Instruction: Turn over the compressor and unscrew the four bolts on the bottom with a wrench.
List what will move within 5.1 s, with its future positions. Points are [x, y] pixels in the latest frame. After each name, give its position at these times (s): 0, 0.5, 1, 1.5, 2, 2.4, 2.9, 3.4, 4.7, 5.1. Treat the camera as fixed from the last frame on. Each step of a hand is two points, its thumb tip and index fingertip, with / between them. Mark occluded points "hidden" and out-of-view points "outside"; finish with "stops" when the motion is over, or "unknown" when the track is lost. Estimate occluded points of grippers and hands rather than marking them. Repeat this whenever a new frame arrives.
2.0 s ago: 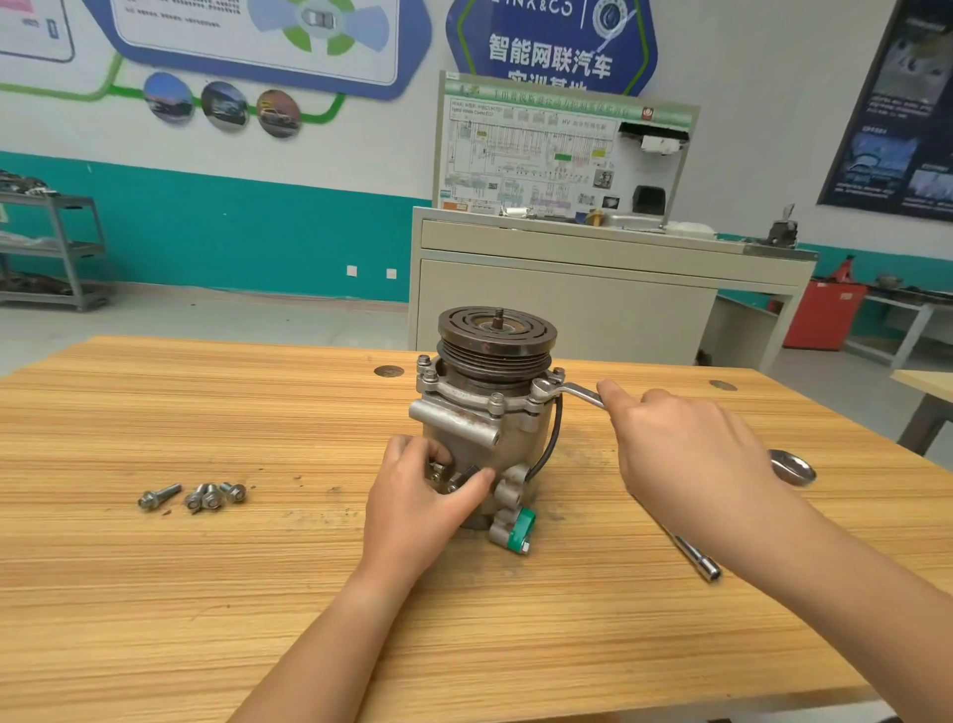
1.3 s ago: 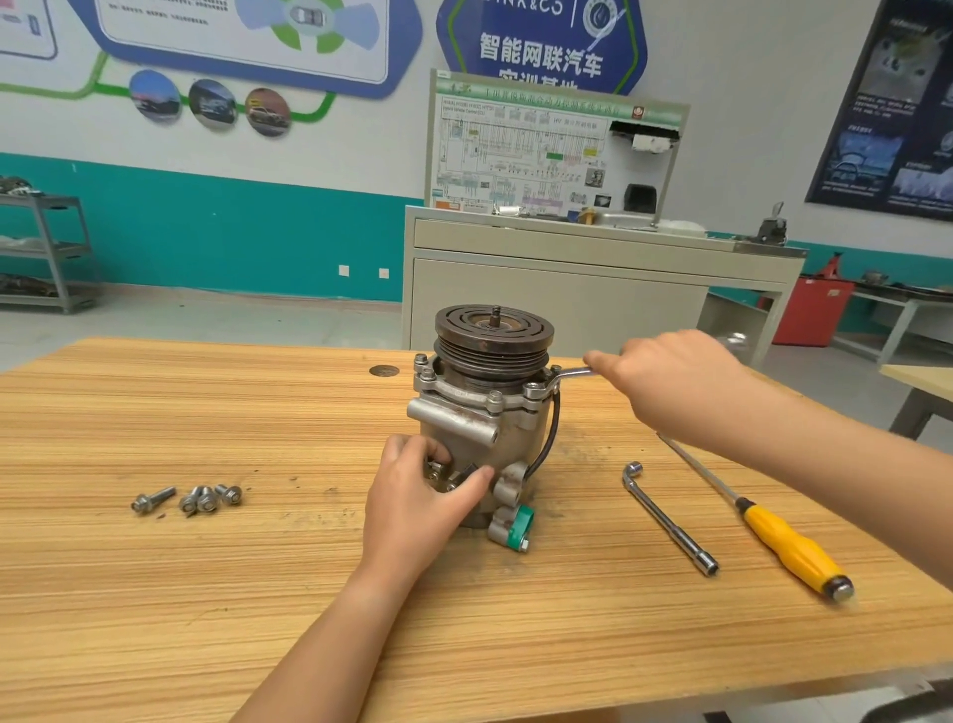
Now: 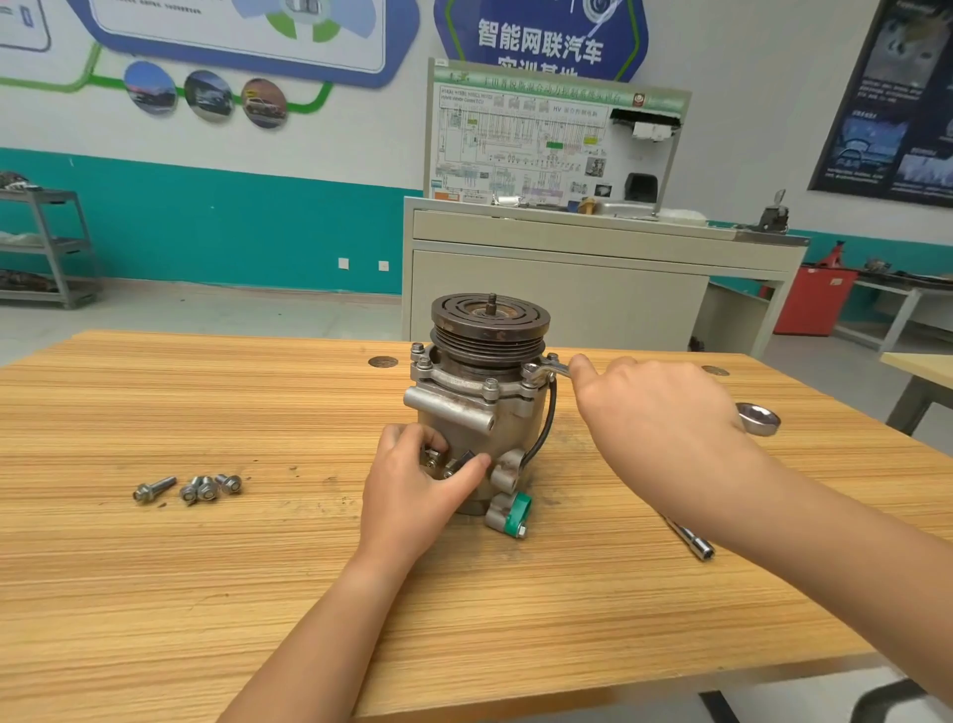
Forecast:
silver offset ring wrench: [648, 392] [643, 366] [574, 336] [664, 407] [646, 396] [585, 340] [644, 408] [642, 412] [643, 364] [653, 406]
right hand: [620, 383]/[576, 346] [625, 358]/[572, 343] [584, 348]/[565, 334] [641, 397]/[580, 325] [604, 385]/[553, 342] [586, 343]/[571, 340] [620, 397]/[598, 336] [605, 400]/[567, 336] [636, 369]/[612, 305] [626, 397]/[569, 327]

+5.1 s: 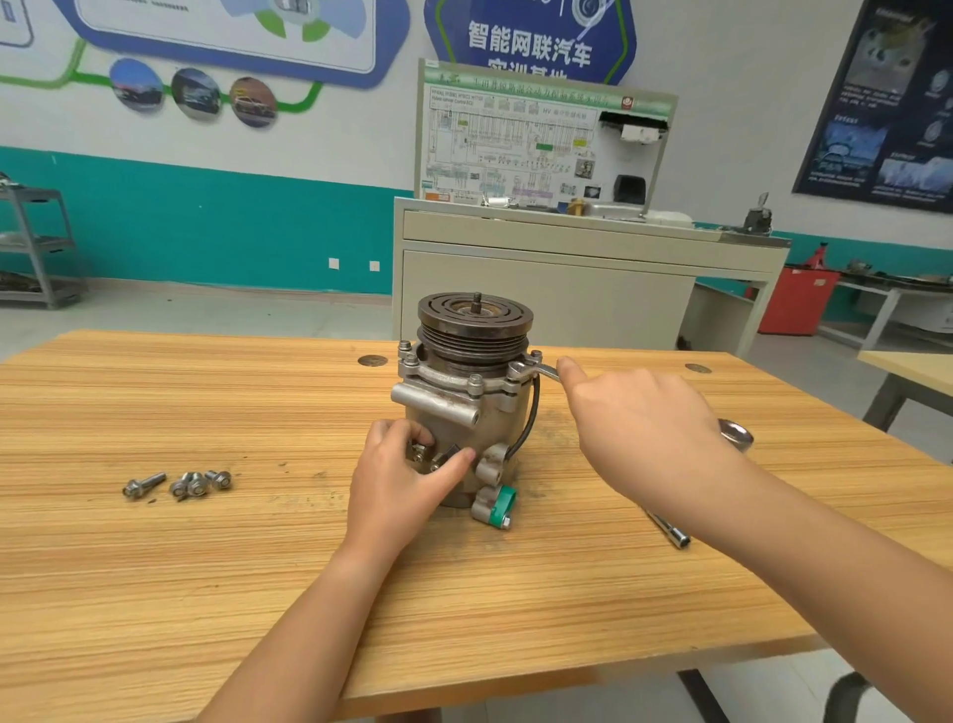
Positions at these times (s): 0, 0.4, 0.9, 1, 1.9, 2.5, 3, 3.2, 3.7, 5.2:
silver offset ring wrench: [628, 400] [624, 367] [588, 345] [611, 336] [613, 401] [617, 393] [617, 367] [601, 351] [591, 338] [559, 382]
steel flange bolt: [515, 373] [514, 373] [514, 377] [514, 377] [513, 374] [514, 373] [513, 374] [513, 373] [512, 378] [213, 411]
left hand: [470, 454]/[434, 449] [467, 455]/[432, 450] [469, 456]/[434, 449] [470, 455]/[434, 449] [466, 455]/[433, 450] [467, 454]/[432, 451] [467, 452]/[431, 450] [467, 453]/[433, 450] [467, 445]/[432, 440] [206, 416]/[220, 394]
right hand: [603, 391]/[550, 324] [598, 361]/[539, 336] [579, 343]/[576, 341] [594, 334]/[602, 332] [610, 403]/[559, 334] [616, 388]/[561, 323] [585, 366]/[562, 345] [608, 343]/[566, 335] [572, 336]/[562, 321] [524, 355]/[523, 354]

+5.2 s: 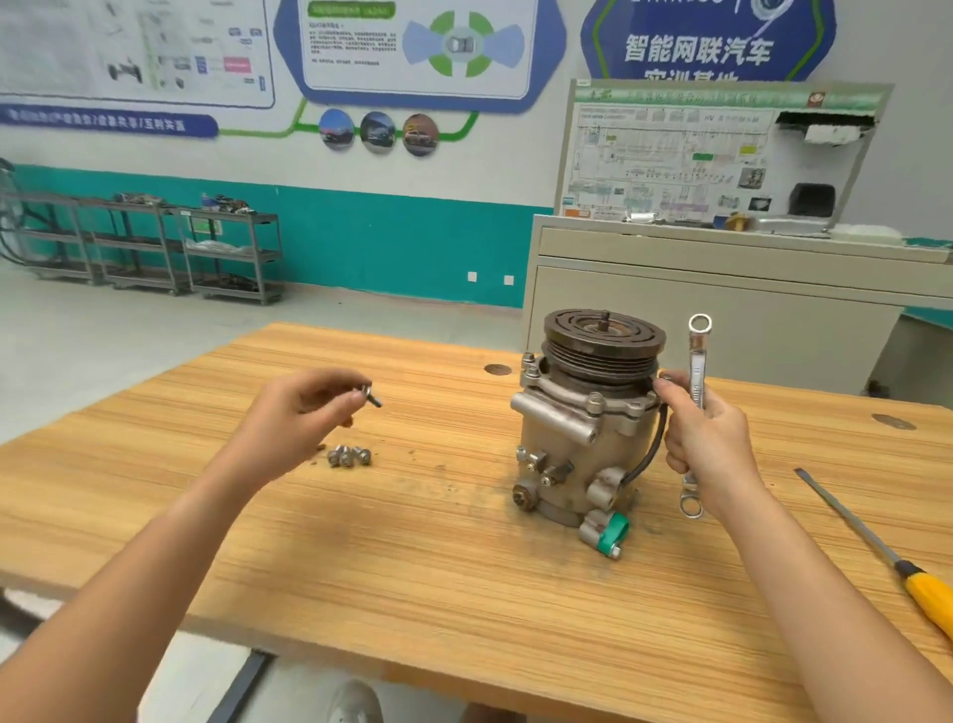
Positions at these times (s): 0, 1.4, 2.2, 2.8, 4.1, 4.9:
metal compressor with pulley: [591, 422] [596, 420] [553, 428] stops
silver offset ring wrench: [695, 414] [708, 418] [658, 399] [732, 460] [743, 420] [644, 368]
steel flange bolt: [369, 397] [331, 464] stops
left hand: [364, 400]/[376, 383] [547, 354]/[555, 345] [523, 384]/[509, 372] [540, 423]/[488, 362] [523, 441]/[484, 383] [524, 443]/[475, 381]
right hand: [657, 380]/[655, 379] [666, 380]/[668, 376] [621, 367]/[616, 377] [686, 430]/[662, 376] [695, 414]/[626, 358] [676, 376]/[648, 367]

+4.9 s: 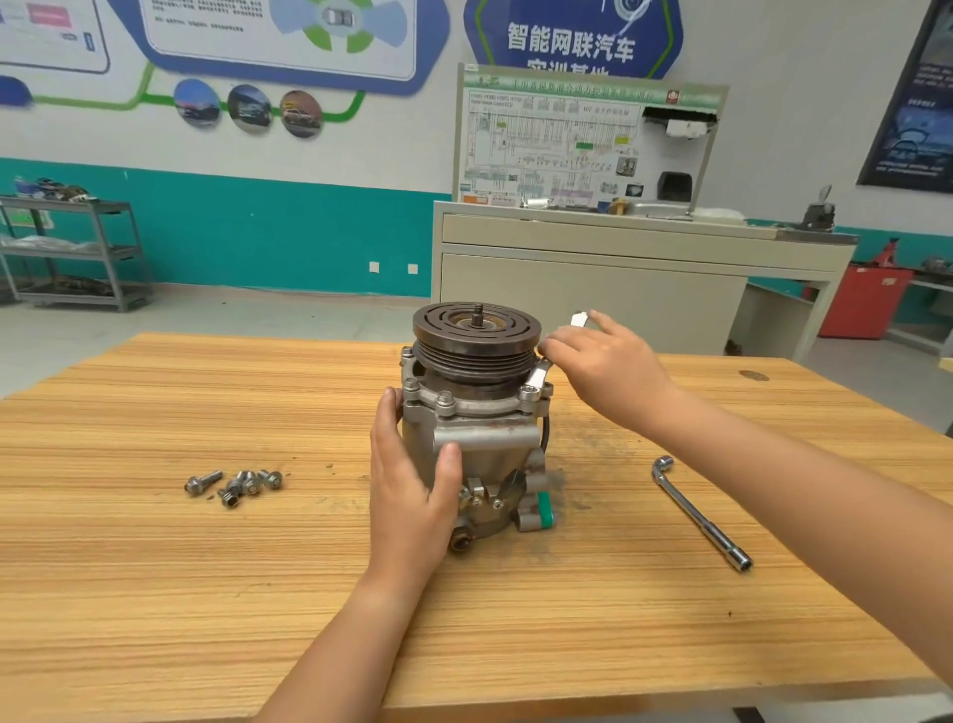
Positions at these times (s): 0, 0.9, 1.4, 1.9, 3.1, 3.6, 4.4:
silver offset ring wrench: [558, 350] [659, 415] [653, 390] [572, 342] [646, 420] [580, 347] [664, 427]
right hand: [587, 355]/[561, 349] [624, 394]/[578, 353] [601, 384]/[556, 347] [578, 348]/[567, 338] [611, 427]/[586, 404] [610, 342]/[583, 343] [623, 403]/[598, 378]

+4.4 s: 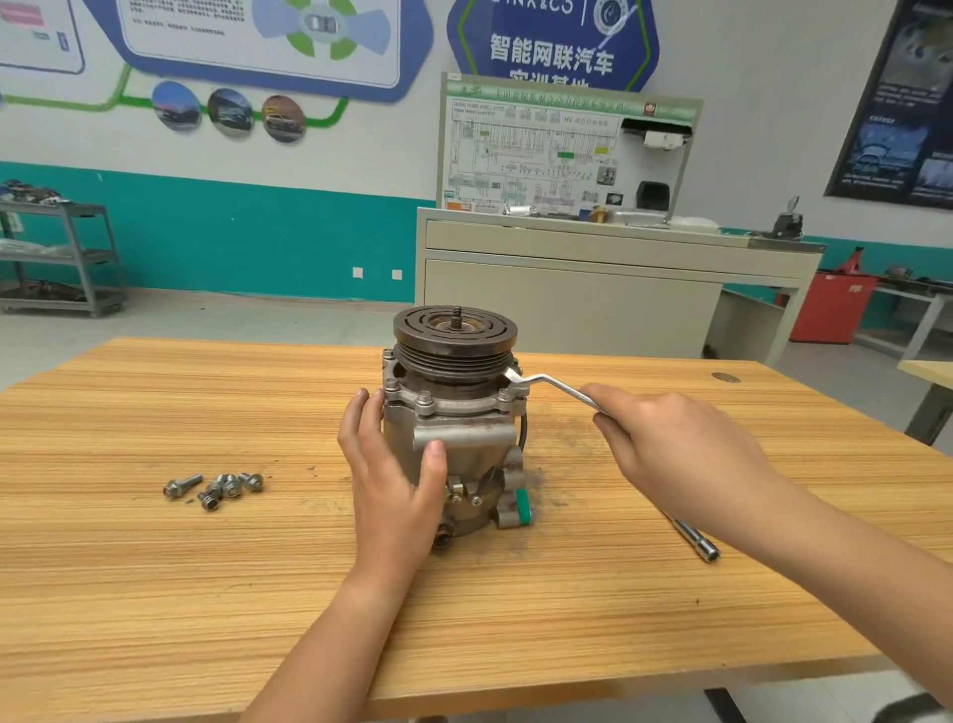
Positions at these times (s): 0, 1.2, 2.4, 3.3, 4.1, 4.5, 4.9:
metal compressor with pulley: [454, 422] [453, 422] [454, 418] [453, 418] [453, 404] stops
silver offset ring wrench: [633, 423] [598, 433] [614, 397] [617, 422] [595, 352] [547, 338] [626, 373]
left hand: [435, 439]/[381, 381] [434, 437]/[381, 380] [473, 449]/[388, 382] [496, 468]/[382, 386] [505, 462]/[381, 379] [499, 466]/[393, 381] [453, 447]/[379, 391]
right hand: [594, 402]/[571, 378] [590, 435]/[547, 370] [586, 391]/[554, 328] [602, 424]/[532, 343] [602, 359]/[560, 335] [555, 332]/[539, 331] [602, 366]/[577, 338]

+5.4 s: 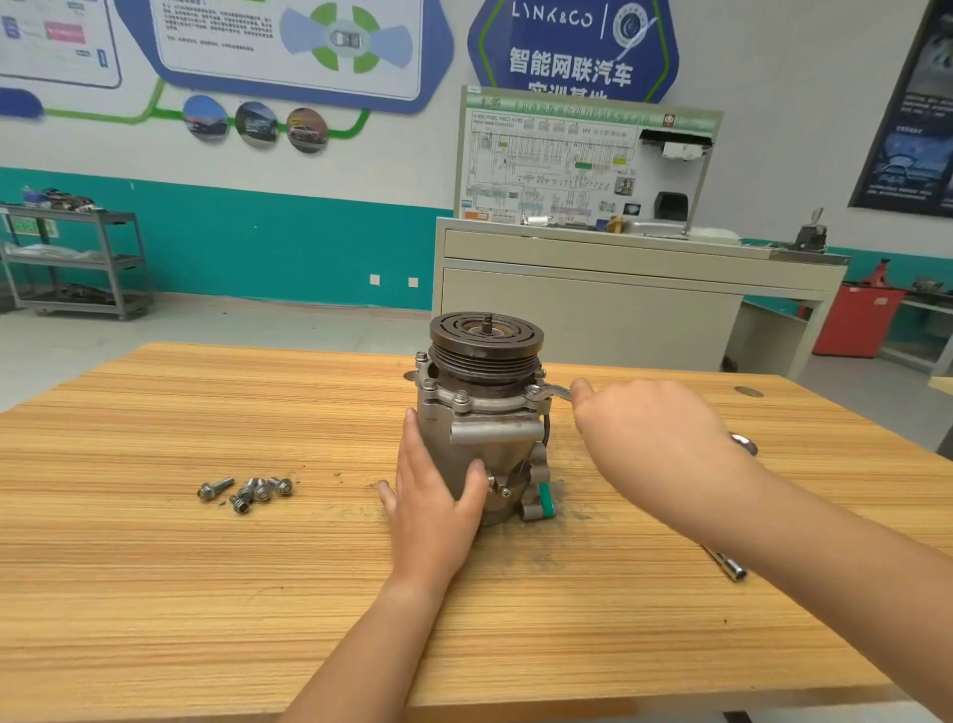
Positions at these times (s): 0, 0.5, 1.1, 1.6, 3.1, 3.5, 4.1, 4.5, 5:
silver offset ring wrench: [639, 417] [595, 361] [638, 390] [632, 435] [597, 340] [637, 424] [635, 421] [623, 421] [585, 357]
left hand: [477, 459]/[402, 403] [476, 459]/[402, 399] [476, 457]/[410, 401] [474, 457]/[408, 408] stops
right hand: [615, 409]/[570, 366] [624, 373]/[593, 361] [617, 382]/[597, 336] [619, 435]/[574, 351] [578, 339]/[571, 330] [618, 413]/[585, 359] [619, 420]/[573, 351] [597, 419]/[558, 356] [600, 358]/[573, 353]

